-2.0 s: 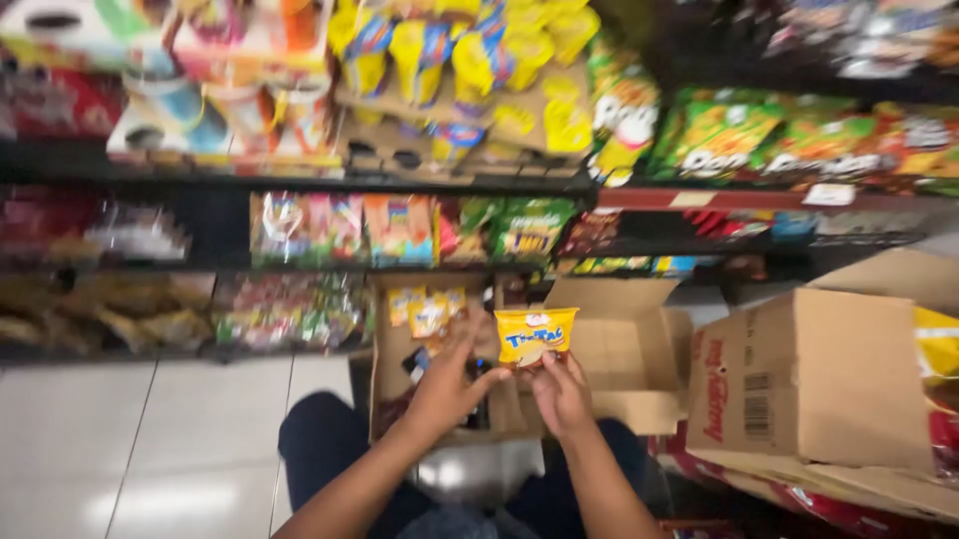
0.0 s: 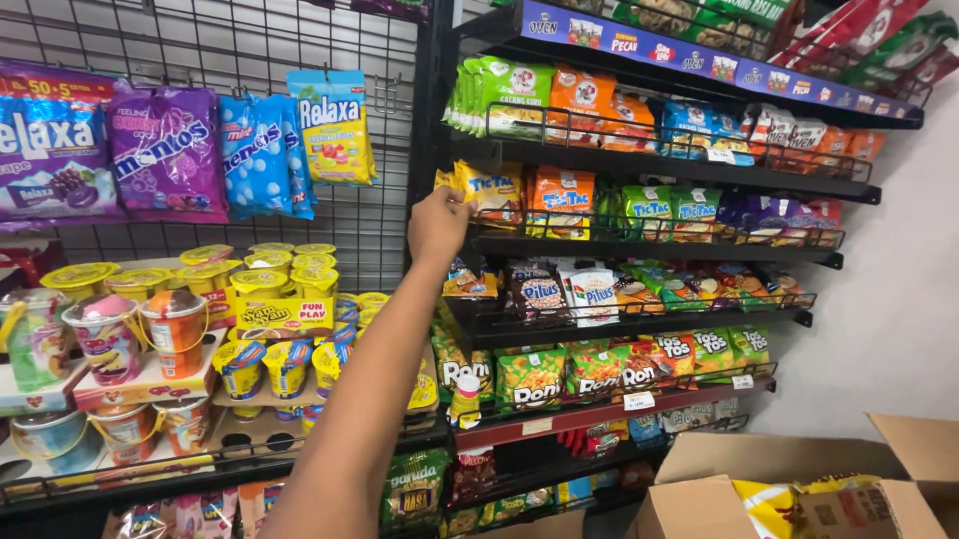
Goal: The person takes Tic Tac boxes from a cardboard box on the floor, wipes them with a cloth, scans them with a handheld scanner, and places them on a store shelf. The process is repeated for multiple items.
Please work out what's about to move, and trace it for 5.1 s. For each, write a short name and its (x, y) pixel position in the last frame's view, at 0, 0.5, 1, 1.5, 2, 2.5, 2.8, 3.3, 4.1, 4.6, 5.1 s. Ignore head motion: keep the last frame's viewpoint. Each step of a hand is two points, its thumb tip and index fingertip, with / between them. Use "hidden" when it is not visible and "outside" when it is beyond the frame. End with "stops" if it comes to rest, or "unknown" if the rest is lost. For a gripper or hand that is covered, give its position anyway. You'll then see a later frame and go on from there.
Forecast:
left hand: (475, 207)/(459, 200) (474, 221)/(474, 188) (456, 233)/(449, 186) outside outside outside outside outside outside outside outside

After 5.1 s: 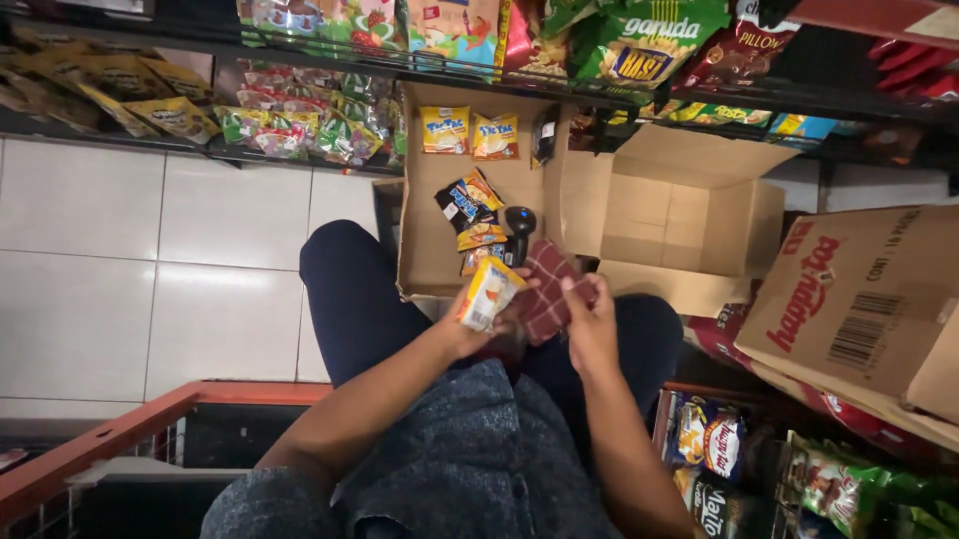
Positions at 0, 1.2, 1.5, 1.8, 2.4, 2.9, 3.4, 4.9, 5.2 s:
yellow Tic Tac packet: (489, 293) (493, 274) (496, 272) (520, 292) (512, 279) (515, 279) (514, 303) (416, 234) (415, 243)
maroon checked cloth: (548, 290) (585, 291) (593, 286) (581, 285) (568, 313) (576, 314) (574, 311) (449, 265) (437, 265)
left hand: (481, 270)/(524, 273) (494, 285)/(500, 258) (505, 281)/(505, 262) (516, 277)/(529, 290) (483, 245)/(522, 255) (494, 248)/(500, 244) (499, 263)/(536, 274) (371, 214)/(413, 210) (428, 264)/(421, 231)
right hand: (569, 283)/(578, 278) (588, 293)/(580, 270) (573, 292)/(584, 268) (548, 298)/(565, 259) (531, 340)/(523, 328) (590, 301)/(569, 285) (553, 315)/(552, 289) (450, 276)/(462, 275) (498, 242)/(518, 225)

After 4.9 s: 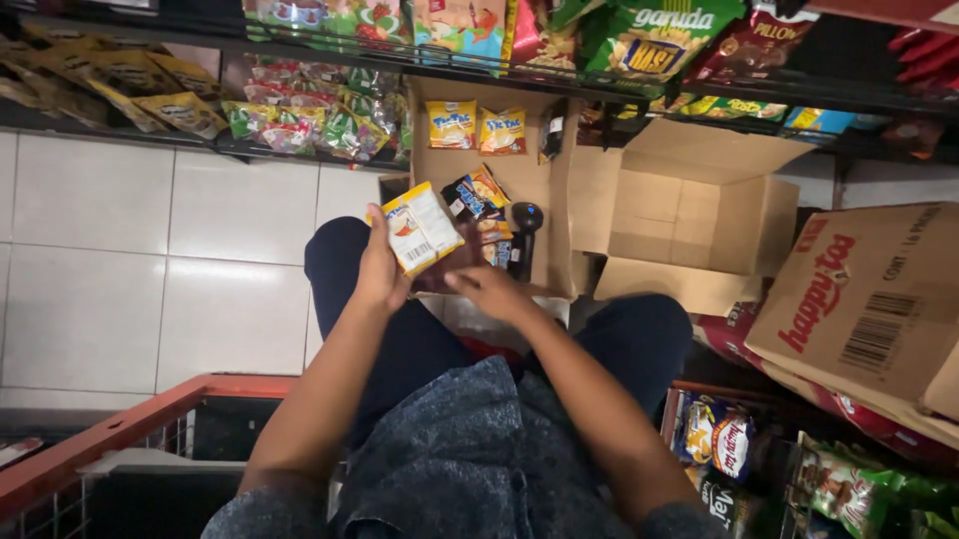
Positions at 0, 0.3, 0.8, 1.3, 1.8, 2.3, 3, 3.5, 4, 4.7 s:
yellow Tic Tac packet: (420, 229) (419, 239) (428, 246) (450, 240) (460, 240) (461, 240) (439, 245) (440, 245) (505, 279) (556, 260)
black handheld barcode scanner: (526, 222) (518, 216) (515, 216) (520, 295) (504, 305) (507, 304) (518, 221) (524, 225) (533, 219) (533, 219)
left hand: (374, 210)/(416, 205) (431, 260)/(424, 226) (430, 247)/(428, 232) (426, 226)/(450, 225) (436, 227)/(459, 222) (438, 228)/(459, 222) (447, 259)/(446, 236) (448, 257)/(445, 238) (477, 257)/(495, 251) (542, 277)/(545, 261)
right hand: (454, 272)/(466, 271) (503, 237)/(523, 220) (518, 236)/(529, 244) (520, 331)/(530, 313) (501, 340)/(503, 325) (503, 340)/(505, 328) (512, 240)/(530, 235) (515, 259)/(538, 240) (497, 303)/(514, 268) (575, 284)/(569, 268)

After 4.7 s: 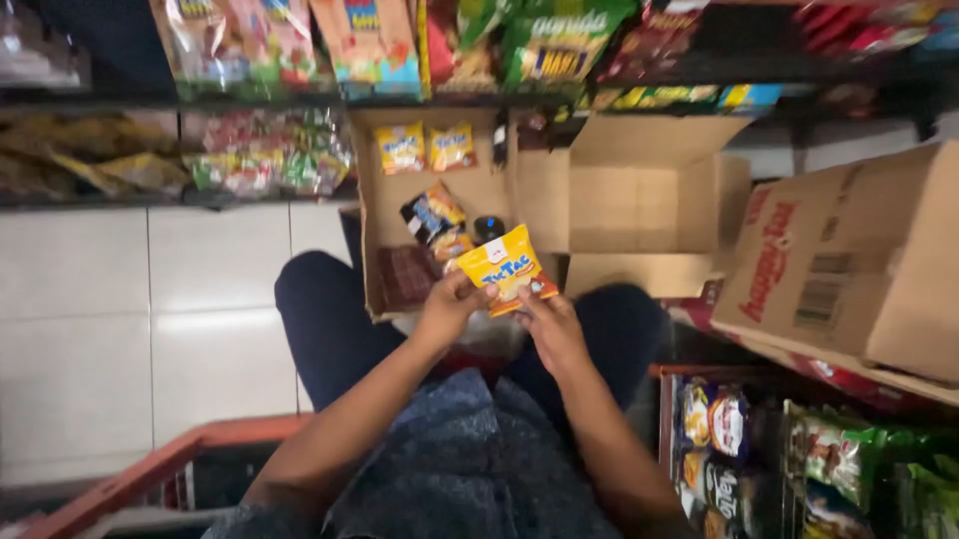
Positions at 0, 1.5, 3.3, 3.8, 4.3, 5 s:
yellow Tic Tac packet: (506, 271) outside outside hidden hidden hidden
left hand: (494, 289)/(496, 274) outside outside (499, 264)/(487, 257) (455, 281)/(456, 269) (426, 186)/(409, 172)
right hand: (528, 291)/(522, 277) (696, 211)/(686, 204) (700, 233)/(686, 228) (538, 282)/(535, 278) (480, 310)/(480, 301) (476, 313)/(474, 300)

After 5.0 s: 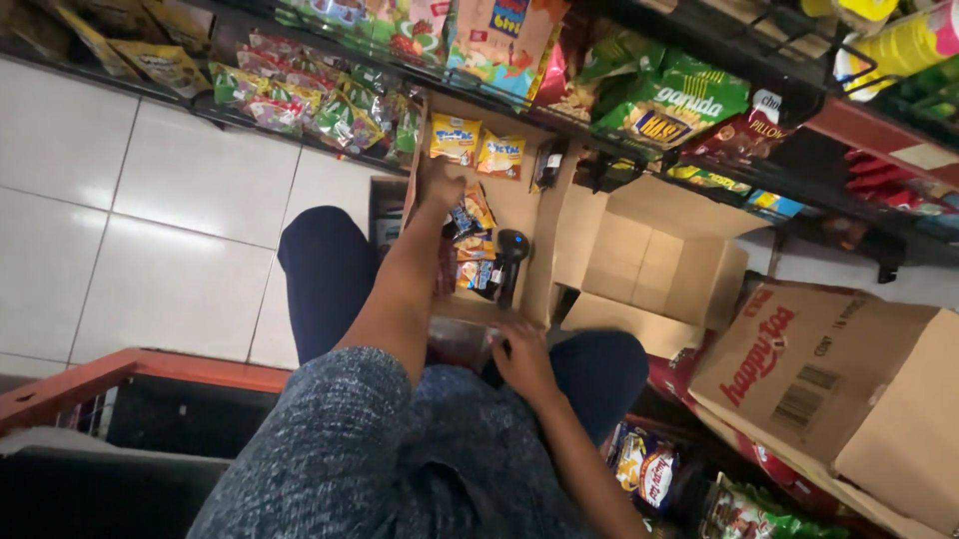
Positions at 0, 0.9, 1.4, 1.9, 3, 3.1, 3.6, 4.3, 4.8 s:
yellow Tic Tac packet: (454, 139) (484, 190) (504, 261) (429, 253) (474, 278) (484, 291) (502, 273) (496, 300) (495, 315)
maroon checked cloth: (445, 268) (445, 268) (445, 268) (445, 268) (543, 323) (540, 321) (519, 347) (550, 322) (545, 318)
left hand: (464, 179)/(450, 159) (475, 211)/(476, 207) (478, 284)/(470, 263) (426, 255)/(423, 239) (485, 301)/(495, 279) (488, 299)/(507, 292) (478, 266)/(512, 273) (501, 278)/(521, 273) (494, 276)/(527, 286)
right hand: (492, 340)/(493, 324) (514, 304)/(514, 291) (518, 269)/(520, 258) (467, 272)/(460, 272) (552, 315)/(572, 281) (544, 311)/(551, 279) (512, 329)/(521, 310) (531, 315)/(539, 300) (538, 311)/(544, 282)

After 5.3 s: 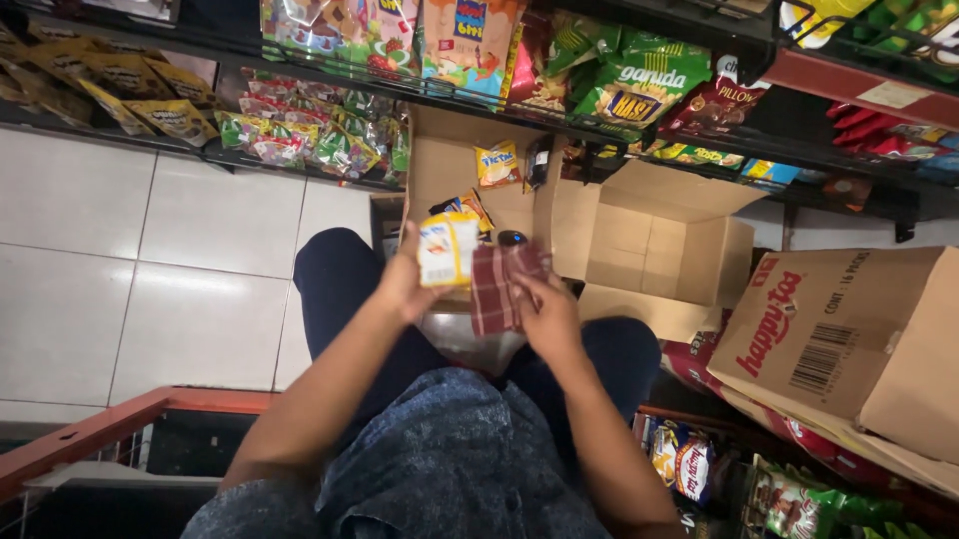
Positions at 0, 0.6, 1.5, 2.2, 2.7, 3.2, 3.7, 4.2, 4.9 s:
yellow Tic Tac packet: (448, 250) (394, 248) (420, 247) (430, 237) (445, 243) (449, 246) (449, 250) (457, 262) (461, 287)
maroon checked cloth: (506, 286) (434, 246) (396, 260) stops
black handheld barcode scanner: (511, 240) (511, 240) (515, 250) (527, 275) (493, 291) (488, 296) (491, 297) (512, 276) (510, 304)
left hand: (410, 221)/(459, 231) (406, 254)/(403, 235) (418, 266)/(415, 236) (437, 264)/(419, 218) (449, 281)/(417, 211) (453, 287)/(419, 211) (453, 291)/(423, 215) (450, 301)/(454, 250) (448, 322)/(462, 264)
right hand: (517, 293)/(512, 274) (472, 273)/(476, 264) (505, 272)/(506, 258) (521, 308)/(532, 284) (493, 323)/(501, 305) (486, 329)/(490, 325) (490, 329)/(492, 323) (526, 307)/(538, 279) (541, 297)/(512, 288)

